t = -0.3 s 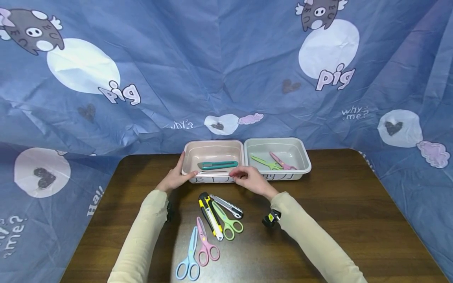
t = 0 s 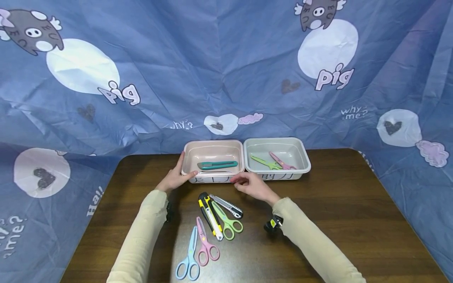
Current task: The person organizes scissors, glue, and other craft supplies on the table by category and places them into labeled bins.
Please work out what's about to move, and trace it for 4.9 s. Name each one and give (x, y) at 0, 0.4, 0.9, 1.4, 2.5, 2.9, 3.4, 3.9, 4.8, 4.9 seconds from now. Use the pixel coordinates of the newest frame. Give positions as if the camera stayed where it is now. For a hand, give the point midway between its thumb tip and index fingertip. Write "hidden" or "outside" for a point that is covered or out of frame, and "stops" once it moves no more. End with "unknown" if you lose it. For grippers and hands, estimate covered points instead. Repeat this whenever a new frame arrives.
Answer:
black and silver utility knife: (227, 206) (227, 206) (226, 205) (226, 204) (229, 204) (231, 200) (233, 195) (234, 192) (234, 180) (233, 178)
right hand: (230, 182) (232, 190) (231, 202) (230, 206) (234, 204) (235, 198) (236, 194) (237, 191) (235, 179) (234, 177)

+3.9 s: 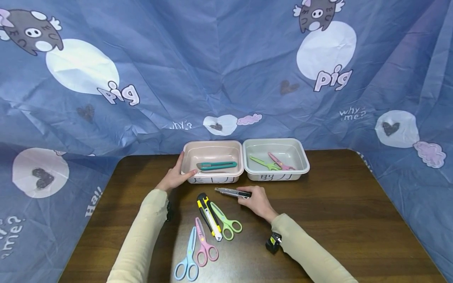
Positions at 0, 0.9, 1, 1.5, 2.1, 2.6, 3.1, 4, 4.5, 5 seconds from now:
black and silver utility knife: (234, 193) (233, 181) (232, 178) (227, 168) (220, 165) stops
right hand: (236, 191) (234, 179) (233, 177) (228, 167) (223, 163) (220, 165) (220, 162) (220, 173) (221, 185) (222, 199)

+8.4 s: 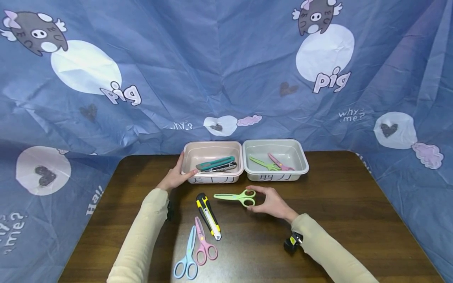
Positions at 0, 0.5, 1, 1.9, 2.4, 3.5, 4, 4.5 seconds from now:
green scissors: (239, 197) (246, 186) (255, 177) (270, 164) (269, 166) (264, 168) stops
right hand: (244, 195) (251, 185) (259, 176) (271, 163) (270, 162) (258, 165) (244, 178) (232, 190)

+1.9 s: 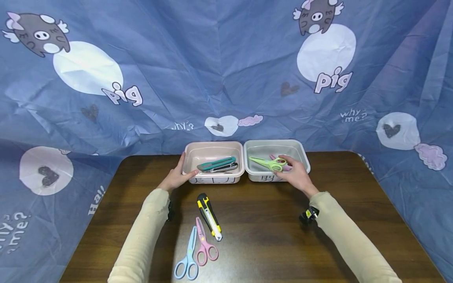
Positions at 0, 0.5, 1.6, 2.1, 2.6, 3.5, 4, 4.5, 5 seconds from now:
yellow and black utility knife: (209, 216) (209, 216) (209, 216) (209, 216) (209, 216) (209, 216) (209, 215) (210, 209) (214, 207)
right hand: (272, 163) (271, 162) (259, 166) (245, 179) (233, 191) (212, 210) (208, 214) (216, 210) (219, 204)

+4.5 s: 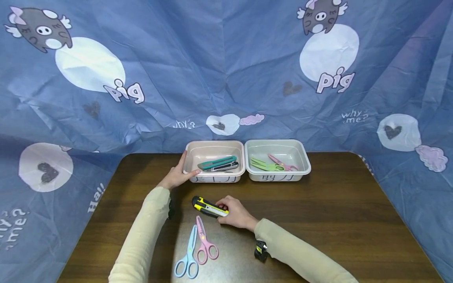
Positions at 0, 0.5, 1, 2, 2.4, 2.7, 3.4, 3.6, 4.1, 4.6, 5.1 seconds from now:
yellow and black utility knife: (211, 208) (215, 206) (217, 201) (222, 169) (218, 167) stops
right hand: (216, 209) (219, 204) (221, 198) (227, 168) (223, 166) (223, 166) (221, 160) (219, 163) (215, 175) (210, 191) (204, 211)

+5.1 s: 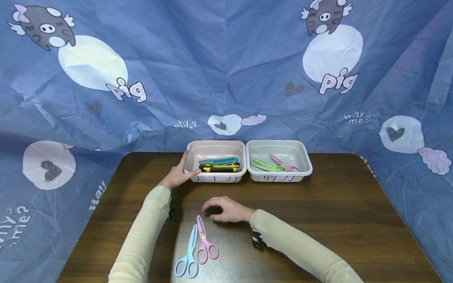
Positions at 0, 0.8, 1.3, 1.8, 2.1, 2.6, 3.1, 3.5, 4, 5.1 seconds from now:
pink scissors: (205, 242) (207, 239) (209, 239) (207, 234) (209, 229) (217, 214) (231, 199) (249, 184) (267, 170) (269, 169)
right hand: (205, 210) (205, 221) (209, 226) (210, 224) (213, 220) (221, 208) (236, 194) (251, 180) (267, 169) (269, 165)

